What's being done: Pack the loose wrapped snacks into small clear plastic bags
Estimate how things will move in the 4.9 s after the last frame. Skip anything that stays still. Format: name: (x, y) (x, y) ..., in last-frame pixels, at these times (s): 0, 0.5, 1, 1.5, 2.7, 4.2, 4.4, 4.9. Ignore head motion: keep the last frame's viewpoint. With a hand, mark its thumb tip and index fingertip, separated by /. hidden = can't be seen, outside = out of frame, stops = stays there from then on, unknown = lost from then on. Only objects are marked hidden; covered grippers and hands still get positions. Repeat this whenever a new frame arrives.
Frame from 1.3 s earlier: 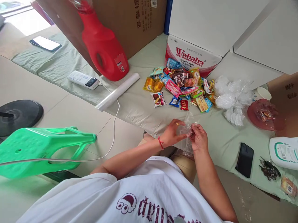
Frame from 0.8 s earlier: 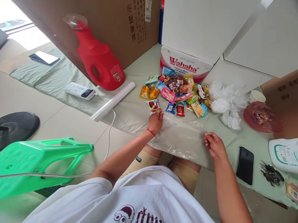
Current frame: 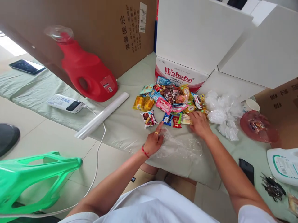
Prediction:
clear plastic film sheet: (179, 147) (179, 147) (179, 147) (179, 147) (172, 162) (174, 156) (176, 160) (181, 159)
green-edged cracker packets: (187, 118) (186, 108) (185, 176) (182, 162) (172, 163) (172, 157) (175, 159) (179, 156)
left hand: (162, 136)/(163, 122) (162, 140)/(165, 141) (160, 151)/(163, 148) (156, 167)/(163, 146) (151, 168)/(158, 163) (155, 138)/(156, 136) (164, 156)/(171, 153) (176, 158)/(181, 156)
right hand: (191, 124)/(187, 114) (187, 114)/(191, 104) (191, 175)/(184, 164) (186, 167)/(185, 155) (177, 143)/(175, 136) (187, 148)/(189, 148) (182, 150)/(183, 150) (185, 140)/(185, 141)

